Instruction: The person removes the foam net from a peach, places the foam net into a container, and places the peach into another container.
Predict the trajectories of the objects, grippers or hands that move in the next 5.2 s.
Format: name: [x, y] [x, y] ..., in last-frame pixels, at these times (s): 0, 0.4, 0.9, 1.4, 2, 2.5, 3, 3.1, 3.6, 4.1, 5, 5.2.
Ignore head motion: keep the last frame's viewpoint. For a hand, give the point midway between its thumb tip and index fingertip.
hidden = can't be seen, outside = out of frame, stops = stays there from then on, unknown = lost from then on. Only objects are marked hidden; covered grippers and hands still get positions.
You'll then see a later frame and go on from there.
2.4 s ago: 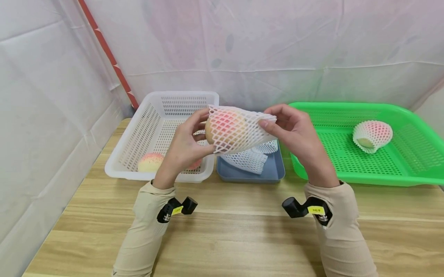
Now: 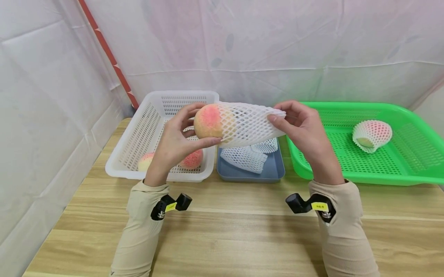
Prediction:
yellow-orange peach with pink blush: [214, 124] [213, 123] [212, 123] [212, 122] [212, 123] [207, 121] [203, 119] [197, 116] [174, 124] [165, 132] [165, 142] [165, 142]
white foam net sleeve: [250, 124] [253, 123] [261, 119] [259, 119] [256, 118] [243, 124] [239, 128] stops
right hand: [278, 114] [281, 113] [290, 109] [284, 112] [276, 119] [262, 129] [252, 139] [255, 133] [252, 139] [253, 169] [249, 154] [248, 153]

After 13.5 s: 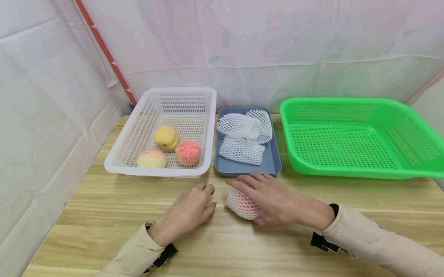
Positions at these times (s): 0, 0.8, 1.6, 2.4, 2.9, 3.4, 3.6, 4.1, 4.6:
pale yellow and pink peach: [246, 201] [246, 191] [246, 191] [246, 191] [246, 191] [243, 190] [242, 191] [240, 191] [251, 172]
white foam net sleeve: [246, 202] [249, 192] [249, 192] [249, 192] [249, 192] [245, 191] [244, 191] [243, 192] [254, 173]
left hand: [219, 203] [229, 193] [225, 192] [223, 191] [223, 192] [224, 194] [225, 196] [227, 197] [226, 177]
right hand: [249, 203] [277, 188] [275, 187] [276, 187] [266, 194] [256, 194] [253, 194] [254, 192] [266, 174]

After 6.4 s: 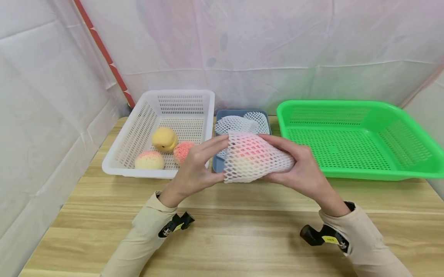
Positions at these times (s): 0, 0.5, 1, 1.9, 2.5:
pale yellow and pink peach: [250, 156] [244, 156] [240, 157] [231, 153] [213, 142]
white foam net sleeve: [256, 157] [252, 156] [251, 158] [248, 154] [260, 143]
left hand: [236, 157] [235, 155] [240, 162] [231, 157] [218, 144]
right hand: [268, 159] [271, 156] [273, 159] [275, 151] [284, 142]

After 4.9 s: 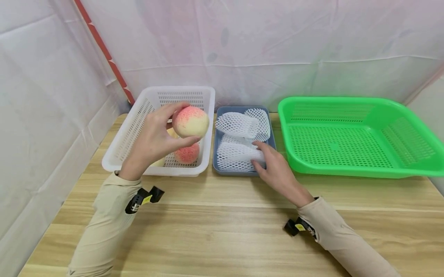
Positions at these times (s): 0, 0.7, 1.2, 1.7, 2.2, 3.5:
left hand: [200, 123] [193, 120] [198, 117] [199, 122] [198, 127] [197, 132]
right hand: [260, 153] [256, 155] [255, 158] stops

